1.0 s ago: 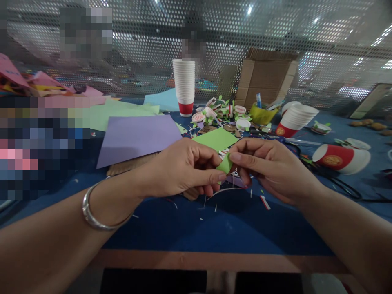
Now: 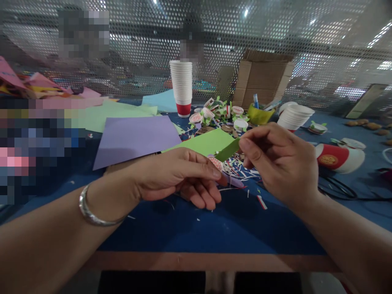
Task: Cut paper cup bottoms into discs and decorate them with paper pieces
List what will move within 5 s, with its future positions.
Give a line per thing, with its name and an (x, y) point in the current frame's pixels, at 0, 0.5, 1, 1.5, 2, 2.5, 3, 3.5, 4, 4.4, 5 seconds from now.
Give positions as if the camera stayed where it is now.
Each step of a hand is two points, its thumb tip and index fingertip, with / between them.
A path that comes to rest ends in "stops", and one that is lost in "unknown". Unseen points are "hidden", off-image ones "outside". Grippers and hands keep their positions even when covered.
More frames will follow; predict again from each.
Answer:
small green paper piece: (228, 151) (214, 161) (217, 165) (217, 166) (218, 169) (219, 163) (219, 162) (219, 167) (224, 168) (215, 152) (218, 154)
black thread snips: hidden hidden hidden hidden hidden hidden hidden hidden hidden (292, 201) (287, 194)
left hand: (226, 173)/(226, 183) (220, 153)/(219, 161) (217, 165)/(223, 168) (217, 166)/(223, 172) (218, 162)/(222, 172) (218, 170)/(224, 160) (223, 167)/(221, 150) (223, 173)/(216, 179) (232, 171)/(221, 171) (216, 151)/(212, 154) (223, 150)/(217, 156)
right hand: (240, 142)/(240, 148) (226, 169)/(220, 172) (225, 164)/(222, 165) (224, 164)/(220, 164) (226, 164)/(225, 165) (224, 163)/(228, 160) (219, 163)/(226, 165) (222, 164)/(226, 173) (226, 163)/(234, 177) (270, 125)/(263, 131) (289, 196)/(287, 195)

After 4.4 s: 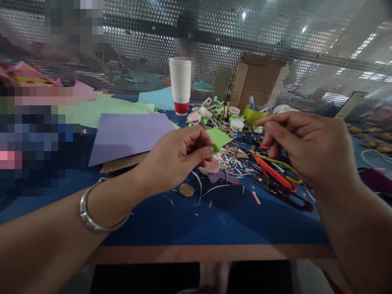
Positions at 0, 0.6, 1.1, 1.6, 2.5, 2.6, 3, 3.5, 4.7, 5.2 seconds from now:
small green paper piece: (214, 149) (218, 151) (219, 142) (209, 133) (211, 136) (210, 136) (210, 137) (212, 141) stops
black thread snips: (284, 194) (280, 190) (268, 167) (235, 148) (237, 148) (237, 148) (238, 147) (239, 148) (236, 150) (236, 150)
left hand: (216, 149)/(212, 151) (224, 147)/(216, 152) (215, 142)/(211, 143) (203, 134)/(201, 132) (204, 140)/(203, 137) (205, 140)/(203, 137) (206, 140)/(203, 137) (211, 143)/(208, 141) (210, 141)/(211, 144) (210, 142)/(208, 142)
right hand: (267, 125)/(260, 130) (281, 192)/(280, 190) (261, 163)/(261, 174) (239, 135)/(238, 160) (237, 145)/(242, 164) (237, 145)/(242, 164) (239, 145)/(242, 164) (238, 144)/(242, 165) (237, 143)/(249, 167) (237, 144)/(247, 167)

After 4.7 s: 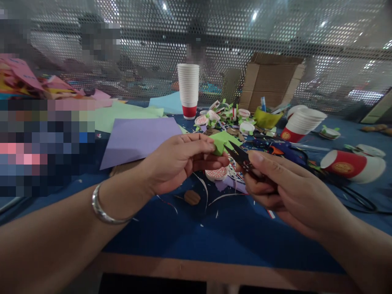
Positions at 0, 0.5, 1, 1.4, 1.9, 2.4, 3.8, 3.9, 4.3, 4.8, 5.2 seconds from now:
small green paper piece: (219, 148) (219, 148) (226, 157) (229, 160) (233, 164) (232, 169) (232, 168) (231, 168) (234, 170) (231, 176) (228, 165)
black thread snips: (245, 160) (245, 160) (244, 167) (250, 155) (254, 155) (249, 157) (250, 156) (248, 157) (249, 158) (244, 166) (249, 150)
left hand: (217, 148)/(217, 151) (216, 148)/(214, 149) (228, 157)/(224, 159) (228, 158)/(224, 160) (234, 162)/(227, 164) (235, 167)/(228, 168) (238, 173)/(232, 168) (233, 174)/(234, 172) (230, 172)/(231, 172) (224, 179)/(230, 181) (227, 167)/(226, 167)
right hand: (246, 151)/(261, 178) (246, 152)/(258, 177) (240, 156)/(253, 180) (251, 146)/(261, 173) (231, 172)/(236, 167) (229, 175)/(233, 173) (236, 176)/(241, 178) (235, 177)/(241, 180) (234, 176)/(241, 180) (231, 184)/(236, 185) (240, 159)/(239, 171)

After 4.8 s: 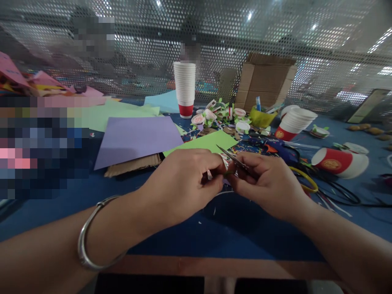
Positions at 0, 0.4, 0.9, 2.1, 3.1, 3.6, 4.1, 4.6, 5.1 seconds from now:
small green paper piece: (228, 174) (225, 162) (213, 144) (219, 142) (221, 139) (222, 137) (232, 152) stops
black thread snips: (240, 163) (245, 148) (244, 156) (244, 155) (247, 154) (251, 149) (243, 154) stops
left hand: (221, 177)/(227, 178) (224, 165)/(222, 165) (211, 143)/(210, 140) (215, 146)/(218, 148) (218, 144)/(223, 148) (223, 138)/(219, 142) (233, 150)/(230, 158) (234, 149)/(226, 158) (236, 150)/(228, 158)
right hand: (228, 181)/(232, 182) (236, 156)/(235, 169) (245, 145)/(242, 174) (247, 143)/(243, 176) (246, 146)/(241, 178) (253, 143)/(243, 173) (245, 154)/(248, 178) stops

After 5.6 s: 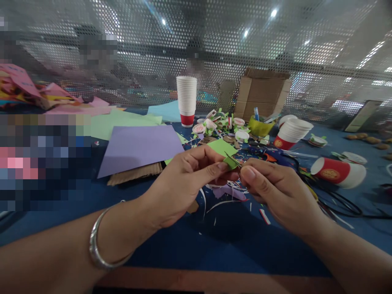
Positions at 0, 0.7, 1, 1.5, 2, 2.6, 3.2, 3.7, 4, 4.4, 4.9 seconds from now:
small green paper piece: (231, 163) (229, 166) (229, 167) (225, 165) (221, 163) (231, 169) (228, 177) (223, 161) (228, 164) (229, 165) (230, 167)
black thread snips: (240, 165) (239, 167) (238, 167) (239, 166) (240, 164) (249, 165) (244, 170) (238, 162) stops
left hand: (235, 162)/(226, 169) (232, 164)/(222, 171) (231, 166)/(223, 172) (228, 162)/(222, 171) (223, 160)/(219, 166) (234, 169)/(227, 174) (233, 182)/(228, 180) (228, 160)/(222, 164) (231, 164)/(223, 171) (233, 165)/(224, 170) (237, 167)/(225, 172)
right hand: (241, 170)/(243, 190) (238, 171)/(251, 195) (239, 170)/(253, 195) (237, 170)/(256, 193) (240, 166)/(257, 191) (230, 175)/(234, 176) (230, 182)/(235, 186) (238, 165)/(244, 186) (237, 167)/(238, 185) (236, 168)/(240, 187) (238, 170)/(248, 192)

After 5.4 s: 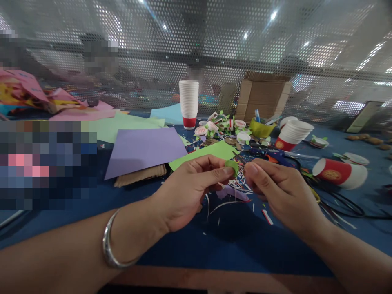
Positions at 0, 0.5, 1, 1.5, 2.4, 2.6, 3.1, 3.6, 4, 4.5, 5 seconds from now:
small green paper piece: (232, 167) (231, 176) (232, 173) (222, 171) (227, 174) (227, 174) (246, 220) (250, 236) (271, 224) (265, 234) hidden
black thread snips: (244, 162) (252, 168) (252, 160) (237, 171) (245, 167) (242, 164) (283, 193) (309, 227) (316, 229) hidden hidden
left hand: (238, 168)/(229, 173) (238, 179)/(233, 182) (237, 173)/(230, 177) (230, 180)/(225, 179) (232, 178)/(226, 179) (234, 176)/(227, 179) (244, 223)/(245, 226) (255, 241)/(250, 237) (291, 233)/(263, 221) (263, 252)/(267, 223) (249, 229)/(255, 230)
right hand: (246, 165)/(257, 190) (233, 175)/(238, 181) (245, 170)/(245, 183) (234, 179)/(239, 192) (243, 169)/(251, 190) (241, 166)/(245, 183) (269, 200)/(279, 205) (297, 229)/(300, 215) (303, 233)/(305, 222) (276, 235)/(278, 245) (268, 236)/(274, 249)

